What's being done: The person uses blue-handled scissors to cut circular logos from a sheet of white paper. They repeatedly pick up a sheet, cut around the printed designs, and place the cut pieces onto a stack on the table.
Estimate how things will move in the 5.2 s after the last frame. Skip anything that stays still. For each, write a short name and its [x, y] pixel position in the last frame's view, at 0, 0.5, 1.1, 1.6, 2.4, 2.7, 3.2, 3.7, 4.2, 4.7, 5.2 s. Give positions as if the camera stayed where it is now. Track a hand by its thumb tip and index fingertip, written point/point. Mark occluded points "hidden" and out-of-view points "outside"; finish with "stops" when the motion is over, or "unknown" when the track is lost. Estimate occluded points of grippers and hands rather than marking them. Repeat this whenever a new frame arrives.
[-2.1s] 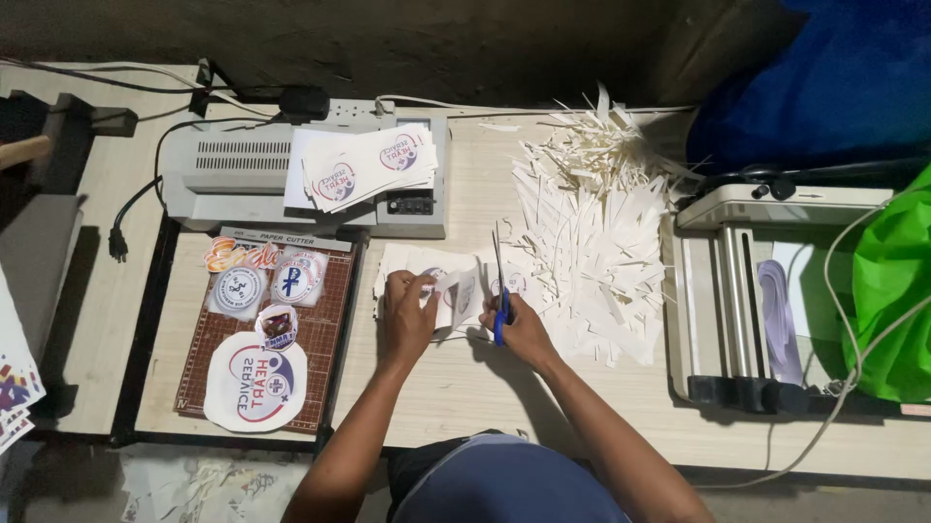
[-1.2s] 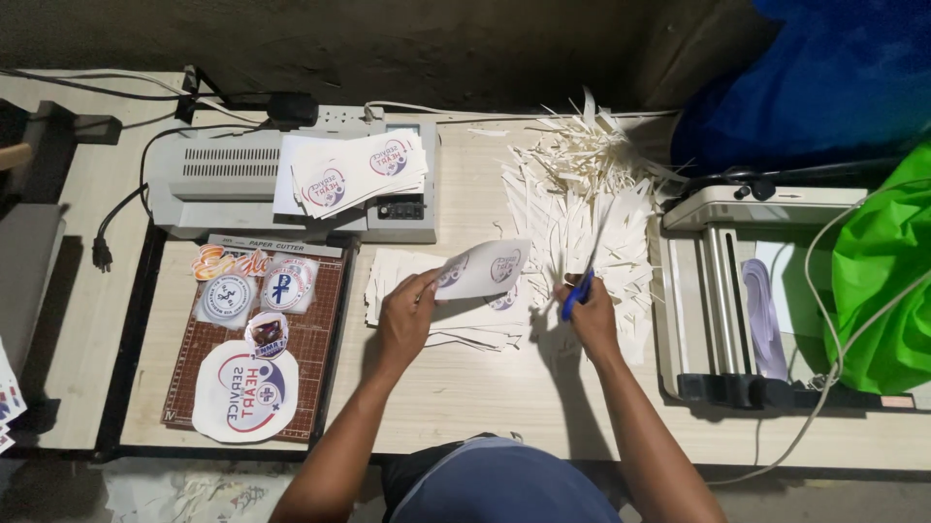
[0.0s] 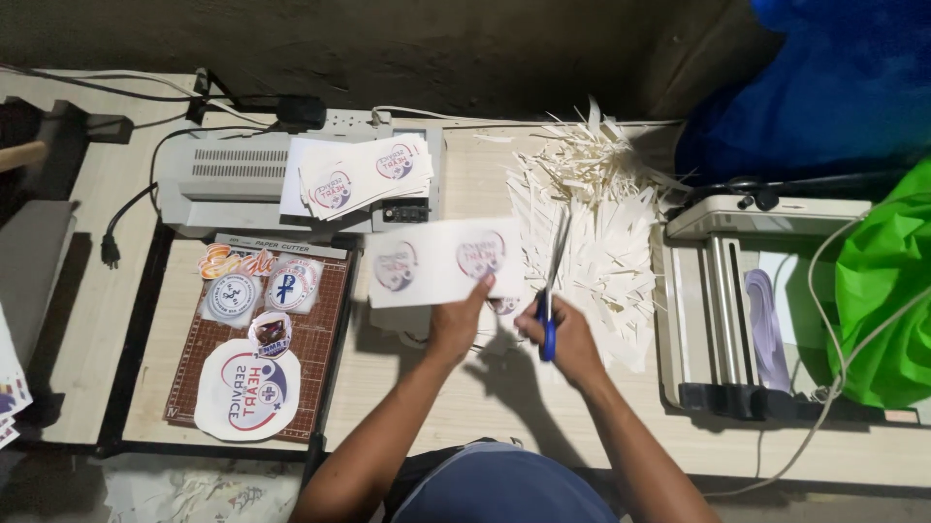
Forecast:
blue-handled scissors: [550, 293] [508, 323] [517, 317] [542, 304] [595, 283] [576, 286] [521, 327] [521, 322] [526, 316] [528, 310] [531, 308]
white sheet with two heart logos: [442, 261] [423, 247] [425, 244] [462, 258] [516, 253] [513, 231] [475, 201] [478, 203] [487, 222] [492, 227] [501, 232]
left hand: [490, 279]/[485, 265] [482, 260]/[476, 244] [489, 256]/[481, 240] [519, 280]/[515, 264] [509, 312]/[520, 284] [510, 288]/[504, 278] [484, 257]/[480, 243] [485, 261]/[484, 242] [492, 270]/[480, 227] [497, 282]/[484, 237] [499, 288]/[487, 242]
right hand: [518, 321]/[526, 320] [484, 355]/[491, 354] [491, 343]/[502, 355] [514, 331]/[521, 339] [557, 309]/[563, 308] [542, 305]/[547, 304] [499, 359]/[504, 359] [500, 352]/[507, 358] [504, 347]/[510, 355] [504, 335]/[513, 348] [508, 333]/[513, 345]

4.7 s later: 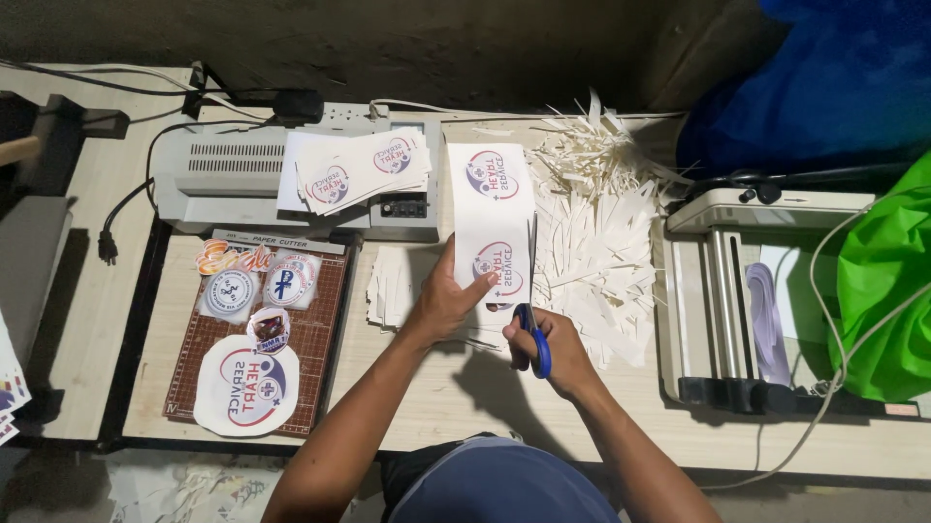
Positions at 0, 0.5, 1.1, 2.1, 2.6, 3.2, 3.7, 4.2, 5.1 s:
blue-handled scissors: [528, 304] [532, 302] [546, 290] [572, 284] [651, 233] [581, 264] [518, 318] [519, 312] [541, 296]
white sheet with two heart logos: [492, 221] [501, 225] [511, 238] [539, 264] [539, 295] [471, 271] [434, 245] [437, 248] [466, 260]
left hand: [497, 276]/[484, 231] [499, 281]/[488, 236] [509, 296]/[498, 252] [528, 317]/[524, 272] [497, 335]/[489, 282] [520, 296]/[519, 283] [489, 251]/[483, 235] [493, 252]/[488, 236] [515, 277]/[516, 274]
right hand: [505, 329]/[514, 342] [509, 326]/[514, 339] [517, 306]/[514, 320] [544, 290]/[537, 297] [602, 263]/[611, 254] [540, 285]/[548, 281] [496, 349]/[499, 347] [497, 341]/[503, 346] [513, 320]/[523, 333]

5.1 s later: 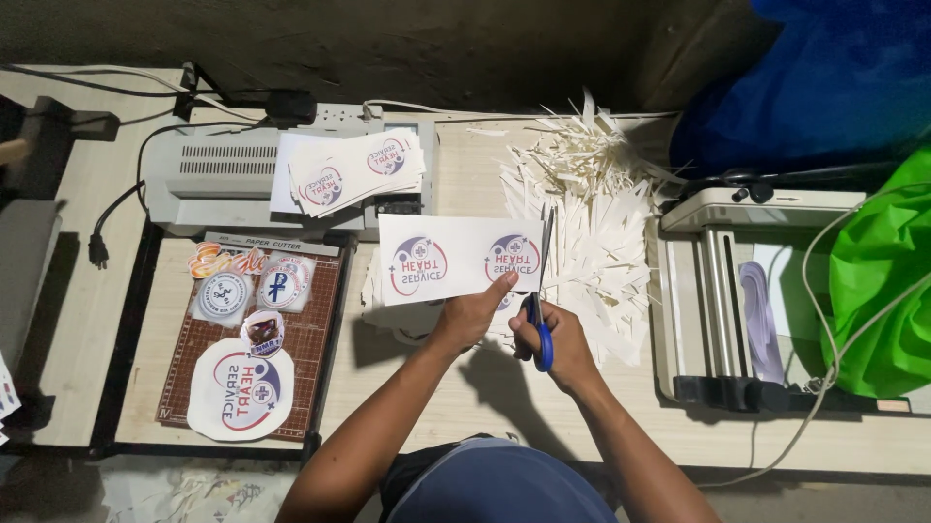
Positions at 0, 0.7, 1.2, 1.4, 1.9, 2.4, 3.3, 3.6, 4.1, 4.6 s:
blue-handled scissors: [538, 295] [579, 274] [529, 308] [513, 320] [513, 312] [518, 307] [525, 297] [536, 285] [539, 292] [568, 284]
white sheet with two heart logos: [463, 260] [500, 244] [467, 194] [471, 190] [472, 191] [486, 203] [497, 219] [507, 237] [512, 238] [534, 271]
left hand: [512, 276]/[513, 273] [509, 292]/[515, 279] [479, 254]/[473, 237] [480, 252]/[474, 236] [483, 254]/[479, 235] [492, 264]/[485, 240] [496, 276]/[494, 253] [504, 294]/[503, 273] [508, 295]/[507, 276] [527, 328]/[527, 312]
right hand: [511, 319]/[520, 332] [540, 299]/[546, 297] [505, 339]/[508, 334] [492, 352]/[498, 350] [492, 341]/[499, 349] [495, 336]/[502, 343] [499, 322]/[504, 330] [505, 301]/[504, 307] [508, 300]/[510, 314] [540, 295]/[533, 292]

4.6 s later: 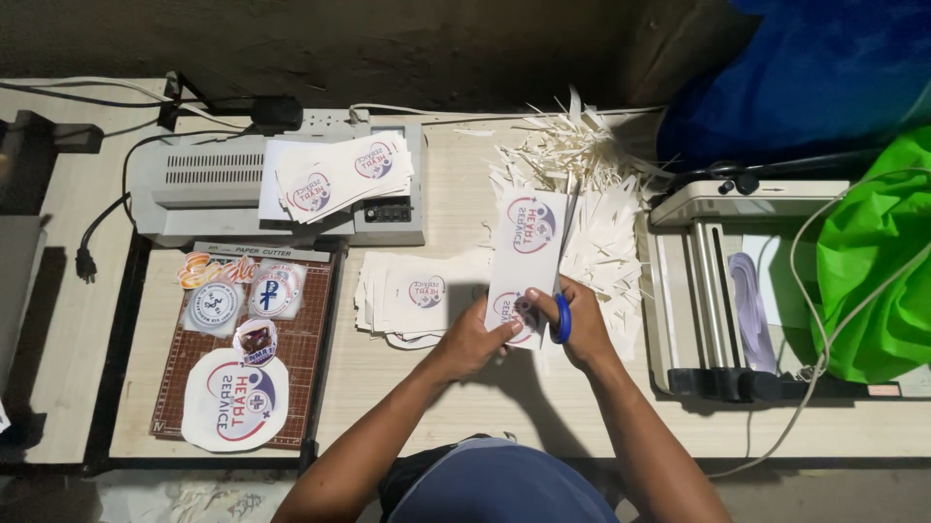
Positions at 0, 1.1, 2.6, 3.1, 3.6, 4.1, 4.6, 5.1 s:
blue-handled scissors: [559, 280] [603, 258] [542, 297] [537, 310] [558, 304] [588, 273] [563, 264] [501, 315]
white sheet with two heart logos: [524, 269] [499, 273] [336, 174] stops
white sheet with two heart logos: [454, 292] [454, 292] [454, 292] [406, 304] [440, 298] [469, 290] [433, 291] [356, 267]
left hand: [519, 325]/[519, 309] [443, 274]/[441, 261] [373, 267]/[372, 269] [418, 294]/[393, 276] [469, 286]/[464, 278] [419, 267]/[415, 260] [492, 312]/[494, 295] [459, 251]/[457, 236]
right hand: [531, 292]/[524, 289] [562, 282]/[572, 278] [523, 319]/[520, 323] [519, 333]/[516, 338] [537, 326]/[533, 329] [550, 300]/[556, 297] [527, 289]/[533, 288] [479, 348]/[484, 342]

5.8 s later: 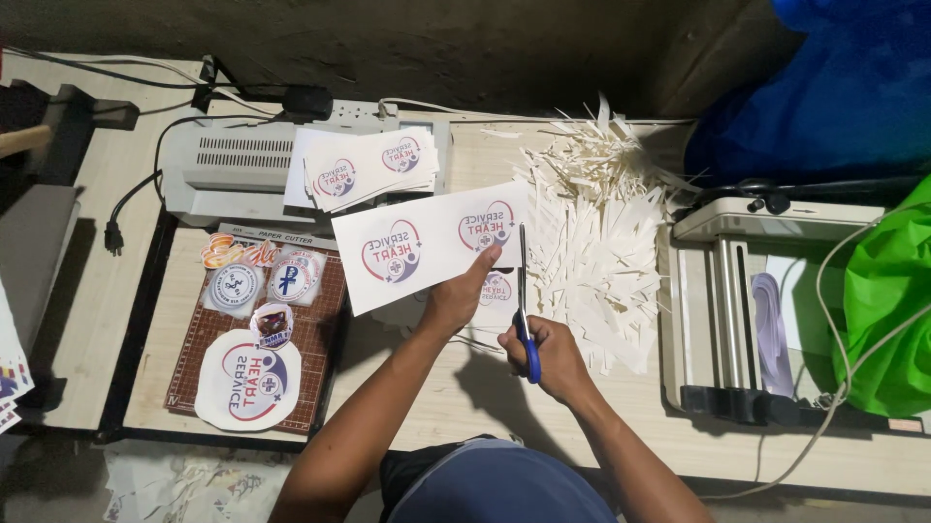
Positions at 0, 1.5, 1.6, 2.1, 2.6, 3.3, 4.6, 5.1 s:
blue-handled scissors: [524, 309] [585, 275] [584, 275] [548, 299] [522, 312] [525, 310] [545, 296] [550, 291]
white sheet with two heart logos: [435, 243] [490, 249] [508, 240] [482, 188] [484, 178] [483, 179] [516, 224] [519, 230]
left hand: [498, 249]/[493, 231] [504, 309]/[508, 293] [505, 304]/[510, 287] [490, 258]/[483, 238] [492, 248]/[485, 227] [493, 249]/[487, 230] [510, 289]/[508, 267] [513, 296]/[512, 279]
right hand: [501, 337]/[507, 348] [548, 301]/[554, 298] [548, 301]/[553, 301] [521, 328]/[521, 322] [500, 343]/[503, 341] [499, 339]/[508, 347] [515, 312]/[513, 312] [517, 301]/[516, 311]

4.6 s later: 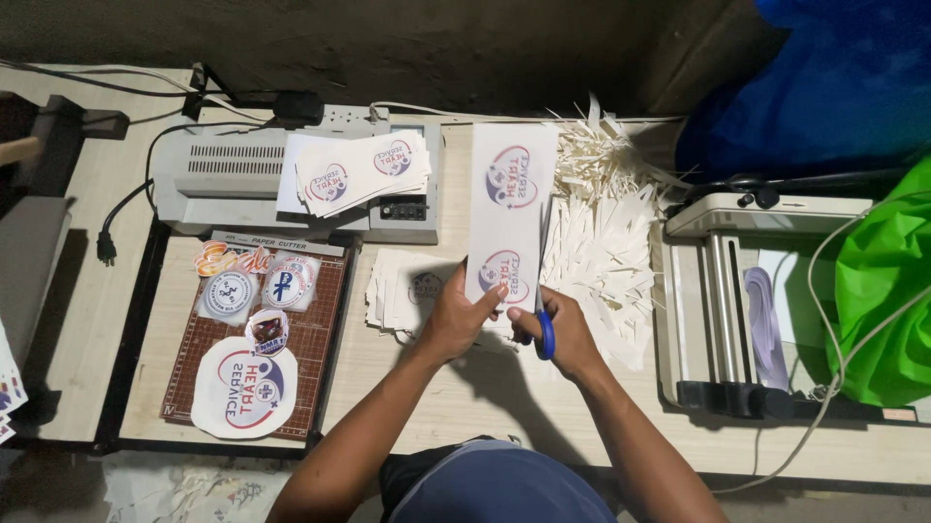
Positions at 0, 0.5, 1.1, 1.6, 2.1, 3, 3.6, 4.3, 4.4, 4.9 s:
blue-handled scissors: [540, 293] [544, 288] [559, 284] [564, 280] [649, 232] [529, 302] [513, 312] [529, 300] [531, 298] [552, 292]
white sheet with two heart logos: [508, 222] [511, 228] [525, 245] [530, 250] [539, 280] [435, 248] [432, 248] [453, 260] [453, 262] [460, 256]
left hand: [504, 287]/[501, 266] [507, 294]/[506, 277] [515, 309]/[513, 284] [520, 312]/[516, 290] [489, 321]/[487, 282] [489, 256]/[487, 243] [491, 252]/[489, 241] [508, 275]/[503, 262] [511, 276]/[507, 265] [512, 280]/[506, 275]
right hand: [510, 311]/[509, 310] [511, 300]/[511, 309] [529, 286]/[523, 280] [532, 280]/[532, 286] [603, 257]/[616, 251] [505, 331]/[506, 326] [490, 341]/[497, 346] [504, 327]/[509, 335] [506, 326]/[514, 336] [526, 314]/[527, 321]

